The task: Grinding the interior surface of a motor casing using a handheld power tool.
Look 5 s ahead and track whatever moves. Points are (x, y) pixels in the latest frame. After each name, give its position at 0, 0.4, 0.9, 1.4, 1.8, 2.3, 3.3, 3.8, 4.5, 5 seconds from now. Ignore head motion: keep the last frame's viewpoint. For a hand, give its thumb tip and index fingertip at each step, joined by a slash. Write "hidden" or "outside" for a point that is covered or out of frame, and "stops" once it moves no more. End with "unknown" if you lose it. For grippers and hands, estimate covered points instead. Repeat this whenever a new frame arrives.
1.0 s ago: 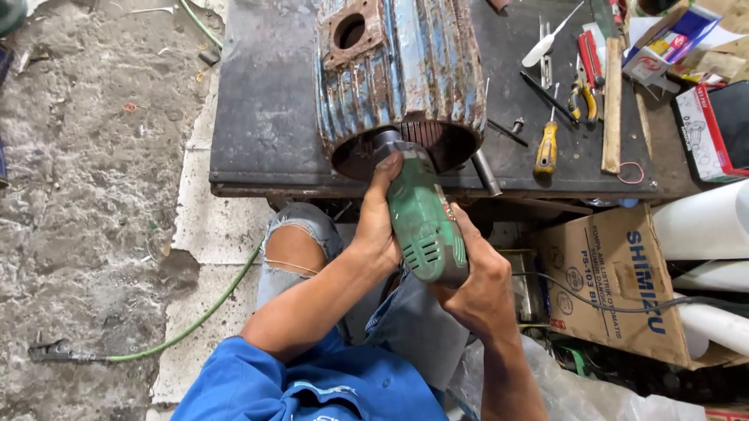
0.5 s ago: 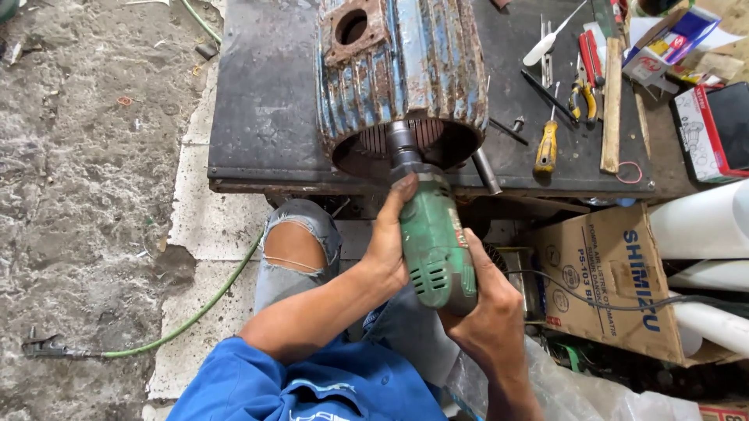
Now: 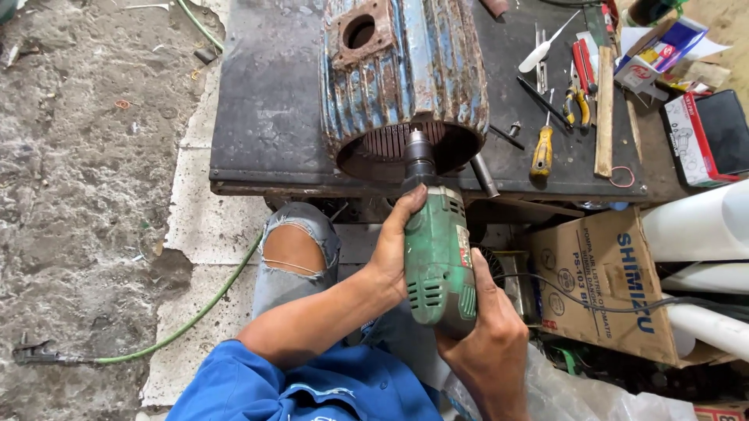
green electric drill: (437, 246) (425, 244) (415, 247) (405, 248) (424, 247) (431, 247) (422, 243) (421, 265) (436, 269) (428, 273)
left hand: (421, 189)/(452, 211) (409, 184)/(449, 209) (402, 188)/(443, 210) (385, 189)/(419, 213) (404, 190)/(434, 210) (415, 186)/(451, 205) (402, 194)/(423, 207) (406, 213)/(425, 225) (428, 223)/(431, 224) (420, 226)/(424, 226)
right hand: (432, 312)/(480, 248) (419, 312)/(469, 246) (415, 313)/(460, 251) (412, 315)/(448, 246) (427, 318)/(465, 244) (432, 315)/(476, 248) (432, 313)/(464, 241) (431, 326)/(462, 262) (436, 334)/(477, 276) (431, 337)/(470, 279)

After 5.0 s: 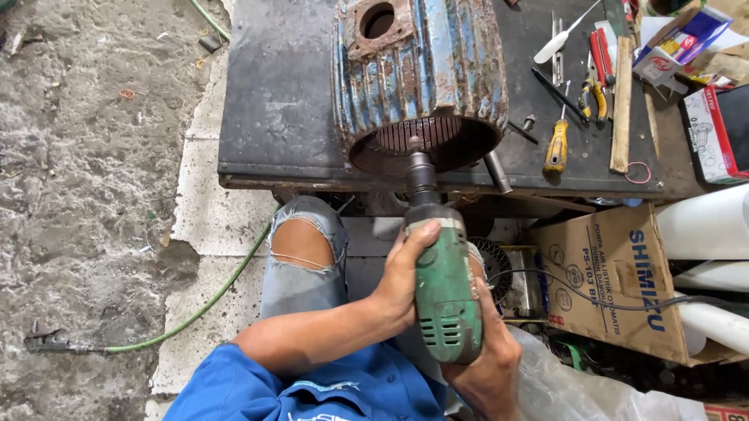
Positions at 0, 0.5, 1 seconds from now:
green electric drill: (441, 272) (435, 261) (441, 251)
left hand: (435, 225)/(438, 225) (428, 210)/(438, 213) (429, 201)/(438, 206)
right hand: (444, 337)/(485, 280) (440, 324)/(476, 260) (445, 316)/(479, 251)

